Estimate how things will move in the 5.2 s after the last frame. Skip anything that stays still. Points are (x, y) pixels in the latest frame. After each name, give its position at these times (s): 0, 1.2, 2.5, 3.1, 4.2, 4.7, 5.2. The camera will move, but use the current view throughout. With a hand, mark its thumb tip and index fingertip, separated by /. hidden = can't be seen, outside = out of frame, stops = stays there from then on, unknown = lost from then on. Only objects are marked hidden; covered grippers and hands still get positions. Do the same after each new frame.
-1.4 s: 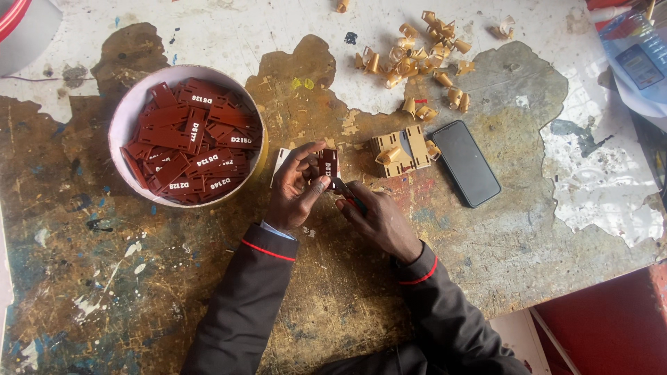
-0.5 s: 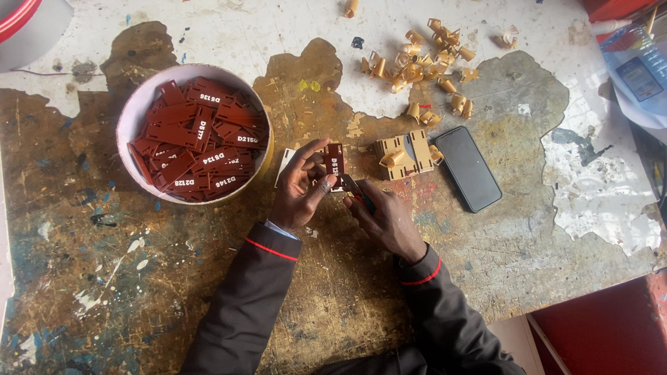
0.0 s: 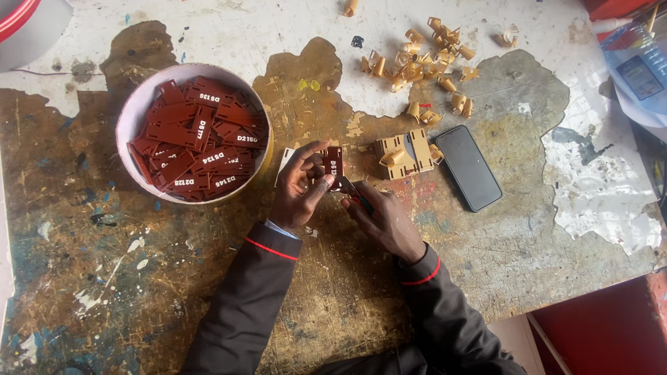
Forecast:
dark red numbered tag: (333, 168) (335, 161) (324, 148) (323, 148) (314, 156) (320, 160) (324, 157)
teal utility knife: (362, 201) (363, 201) (357, 206) (367, 198) (361, 206) (382, 207) (368, 220)
left hand: (330, 176)/(325, 142) (335, 175)/(320, 135) (323, 168)/(303, 127) (324, 170)/(302, 128) (320, 163)/(301, 130) (324, 167)/(305, 127) (328, 172)/(313, 127)
right hand: (345, 201)/(350, 200) (346, 204)/(350, 199) (341, 213)/(341, 205) (349, 200)/(353, 192) (344, 212)/(345, 204) (360, 188)/(357, 176) (355, 190)/(349, 194)

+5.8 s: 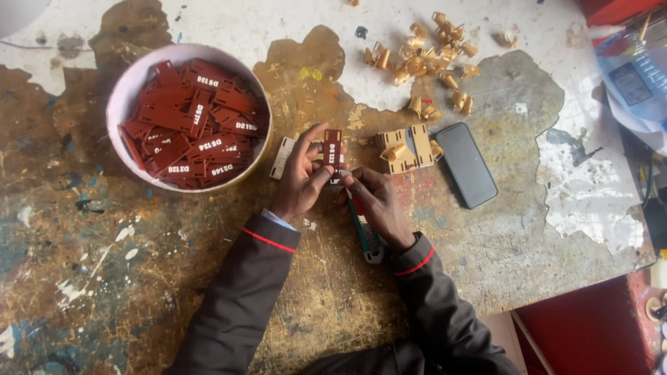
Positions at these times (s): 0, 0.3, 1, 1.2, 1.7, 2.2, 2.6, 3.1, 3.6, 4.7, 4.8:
dark red numbered tag: (332, 155) (332, 151) (333, 151) (342, 158) (345, 163) stops
teal utility knife: (363, 224) (360, 217) (370, 184) stops
left hand: (330, 168)/(325, 123) (329, 166)/(324, 122) (326, 163)/(329, 130) (332, 169)/(341, 140) (336, 172)/(348, 146) (334, 176)/(344, 152) (338, 175)/(348, 147) stops
right hand: (344, 177)/(339, 189) (346, 166)/(341, 170) (352, 183)/(351, 177) (351, 175)/(350, 183) (354, 174)/(355, 178) (351, 179)/(353, 180) (356, 175)/(355, 177) (355, 178)/(355, 179) (354, 177)/(354, 179) (358, 173)/(357, 176) (357, 173)/(358, 176)

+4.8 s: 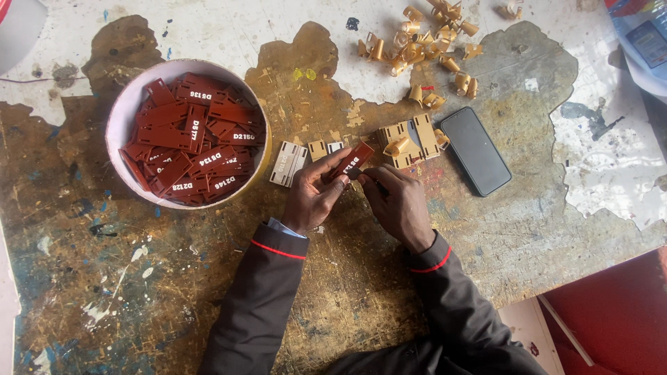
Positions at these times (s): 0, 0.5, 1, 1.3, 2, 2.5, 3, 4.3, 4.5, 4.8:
dark red numbered tag: (351, 164) (351, 162) (347, 158) (346, 154) (336, 147) (329, 147) (325, 149) (333, 155) stops
teal utility knife: (380, 187) (380, 191) (381, 190) (374, 197) (372, 211) (383, 193) (402, 186) (371, 187) stops
left hand: (344, 178)/(348, 149) (346, 175)/(349, 145) (343, 173)/(342, 139) (342, 174)/(345, 146) (335, 164)/(336, 139) (331, 163)/(315, 125) (312, 152)/(315, 132) (329, 160)/(330, 147) stops
right hand: (361, 176)/(362, 179) (359, 178)/(358, 180) (360, 175)/(358, 181) (352, 186)/(349, 194) (351, 190)/(348, 196) (382, 199)/(384, 180) (379, 181)/(393, 155) (354, 192)/(351, 168) stops

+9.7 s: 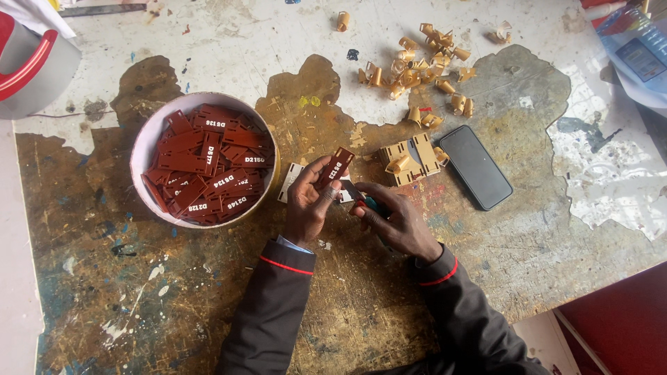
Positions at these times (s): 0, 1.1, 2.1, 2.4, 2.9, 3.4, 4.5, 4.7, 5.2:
dark red numbered tag: (335, 169) (330, 176) (319, 178) (315, 177) (312, 178) (318, 175) (337, 177) stops
teal utility knife: (372, 204) (377, 198) (377, 198) (377, 197) (376, 198) (379, 203) (376, 192) stops
left hand: (338, 182)/(332, 155) (338, 180)/(331, 171) (342, 177)/(331, 166) (338, 177)/(336, 173) (333, 177)/(330, 173) (341, 174)/(332, 154) (345, 190)/(333, 148) (345, 189)/(333, 147) (347, 188)/(332, 142)
right hand: (356, 212)/(347, 189) (362, 199)/(358, 179) (361, 202)/(358, 182) (361, 201)/(358, 180) (360, 202)/(357, 181) (362, 205)/(360, 175) (361, 202)/(352, 185) stops

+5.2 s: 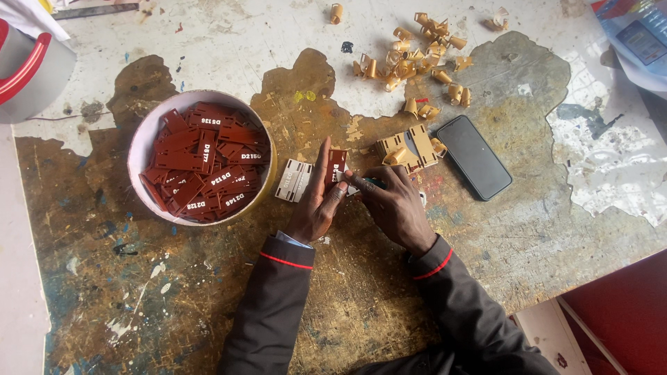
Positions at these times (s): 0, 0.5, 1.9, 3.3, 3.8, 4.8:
dark red numbered tag: (336, 171) (334, 171) (335, 171) (313, 159) (317, 168) (334, 170)
teal utility knife: (373, 183) (373, 183) (376, 182) (378, 191) (382, 208) (377, 200)
left hand: (343, 181)/(327, 136) (344, 182)/(326, 137) (344, 181)/(330, 139) (328, 171)/(327, 149) (338, 178)/(335, 162) (336, 174)/(345, 168)
right hand: (358, 194)/(349, 175) (356, 195)/(350, 177) (359, 194)/(351, 174) (362, 190)/(359, 160) (373, 189)/(360, 172) (360, 198)/(357, 176)

